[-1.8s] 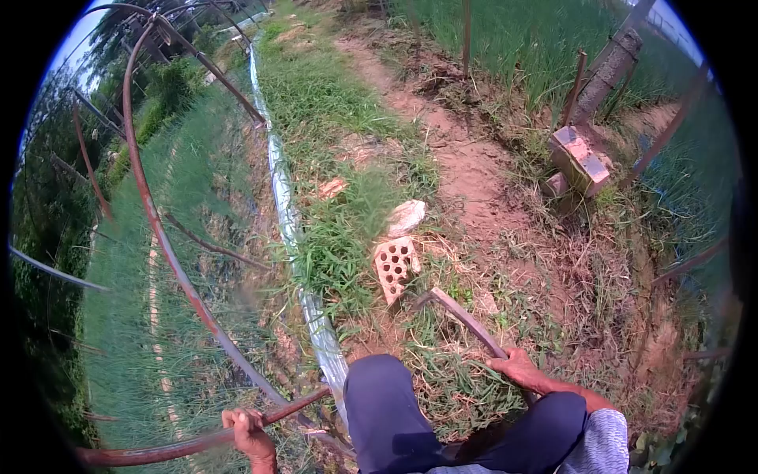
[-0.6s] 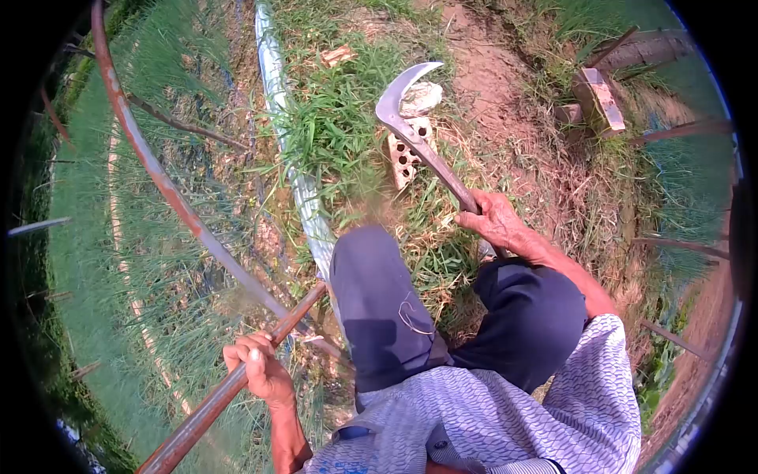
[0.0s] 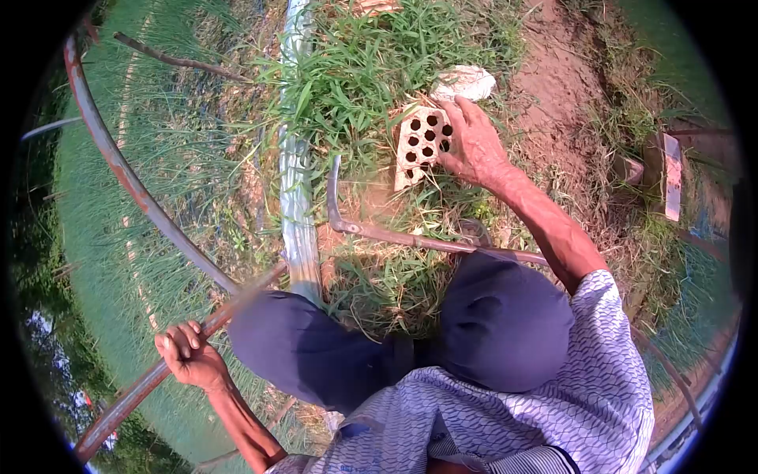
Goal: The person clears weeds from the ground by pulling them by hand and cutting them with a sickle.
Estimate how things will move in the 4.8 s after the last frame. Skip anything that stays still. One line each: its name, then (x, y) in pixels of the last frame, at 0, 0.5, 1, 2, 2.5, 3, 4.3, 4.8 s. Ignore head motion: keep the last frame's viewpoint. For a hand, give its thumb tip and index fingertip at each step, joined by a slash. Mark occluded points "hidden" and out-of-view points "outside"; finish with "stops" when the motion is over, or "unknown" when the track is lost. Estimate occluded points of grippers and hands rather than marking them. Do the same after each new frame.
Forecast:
perforated brick: (422, 142) (415, 143) (327, 231) (319, 307) stops
bunch of grassy weeds: (355, 83) (355, 83) (355, 83) (355, 83) (355, 83) (355, 83) (355, 83) (327, 85)
right hand: (445, 155)/(449, 102) (440, 157)/(407, 112) (323, 261)/(293, 217) (362, 184)/(324, 178) (352, 155)/(373, 164) (348, 159)/(328, 149) (443, 249)/(442, 240) (327, 113)/(318, 97)

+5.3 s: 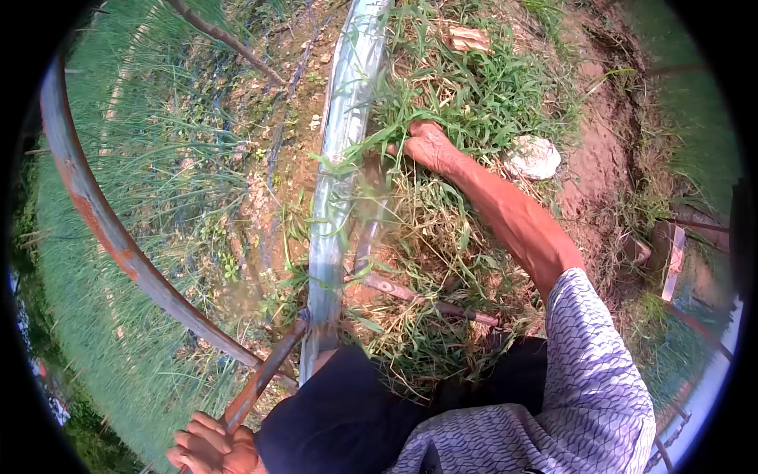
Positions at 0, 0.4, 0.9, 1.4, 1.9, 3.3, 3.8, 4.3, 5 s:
white stone: (532, 158) (532, 158) (532, 158) (532, 158) (532, 158) (532, 158) (532, 158) (532, 158) (524, 171)
bunch of grassy weeds: (409, 124) (438, 174) (448, 208) (427, 158) (419, 331) hidden hidden (377, 327) (427, 262)
right hand: (387, 148)/(403, 139) (436, 184)/(443, 191) (433, 171)/(409, 133) (470, 165)/(472, 160) (480, 353)/(461, 335) unknown

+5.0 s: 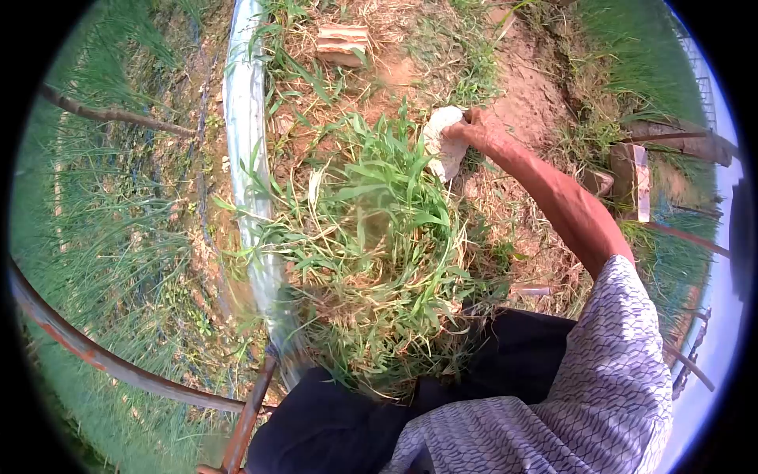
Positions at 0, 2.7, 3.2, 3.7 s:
white stone: (443, 142) (334, 146) stops
right hand: (449, 125)/(465, 113) (482, 123)/(474, 93) (485, 121)/(486, 131) unknown

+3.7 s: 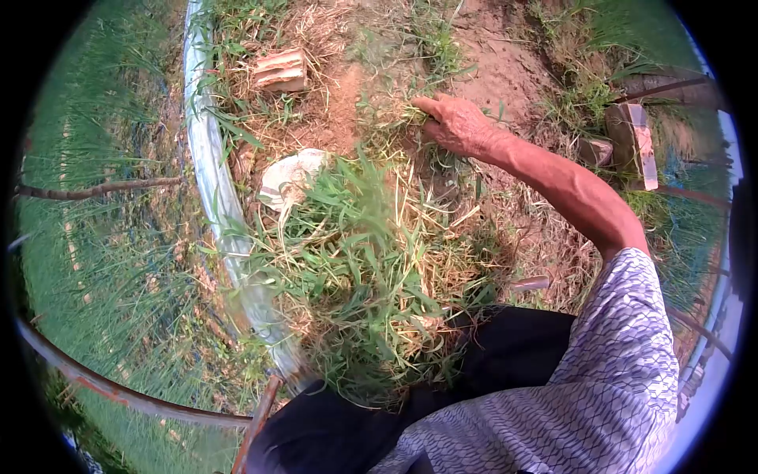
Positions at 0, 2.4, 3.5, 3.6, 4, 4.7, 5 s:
bunch of grassy weeds: (367, 273) (367, 273) (367, 273) (367, 273) (364, 242) (374, 132) (379, 220)

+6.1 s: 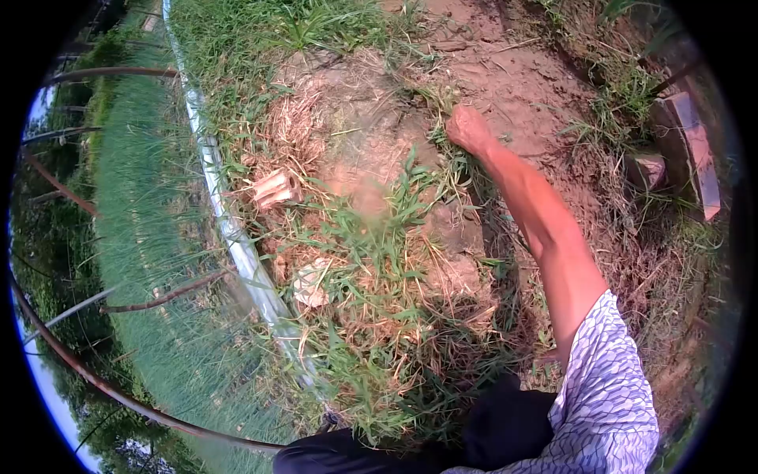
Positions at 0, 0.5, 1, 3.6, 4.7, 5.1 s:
long-handled sickle: (548, 359) (548, 359) (548, 359) (548, 359) (548, 359) (522, 360)
bunch of grassy weeds: (385, 326) (376, 343) (396, 354) hidden (349, 355) (349, 355)
right hand: (451, 121)/(451, 115) (419, 351)/(423, 340) (486, 284)/(481, 257) unknown

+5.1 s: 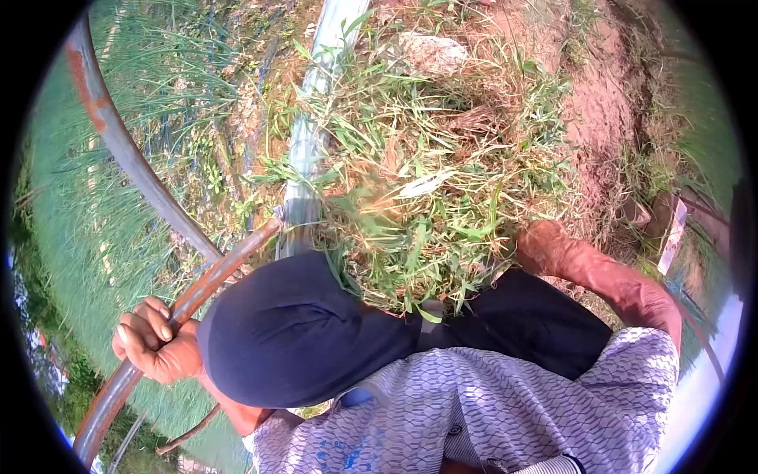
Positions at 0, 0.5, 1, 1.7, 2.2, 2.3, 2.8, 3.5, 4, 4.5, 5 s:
long-handled sickle: (540, 251) (526, 225) (489, 162) (728, 225) (615, 460) outside hidden hidden hidden hidden hidden
left hand: (116, 328)/(141, 348) (127, 338)/(144, 351) (118, 307)/(127, 325) (225, 463)/(202, 438) unknown
right hand: (523, 256)/(526, 245) (534, 248)/(539, 235) (605, 273)/(609, 277) unknown

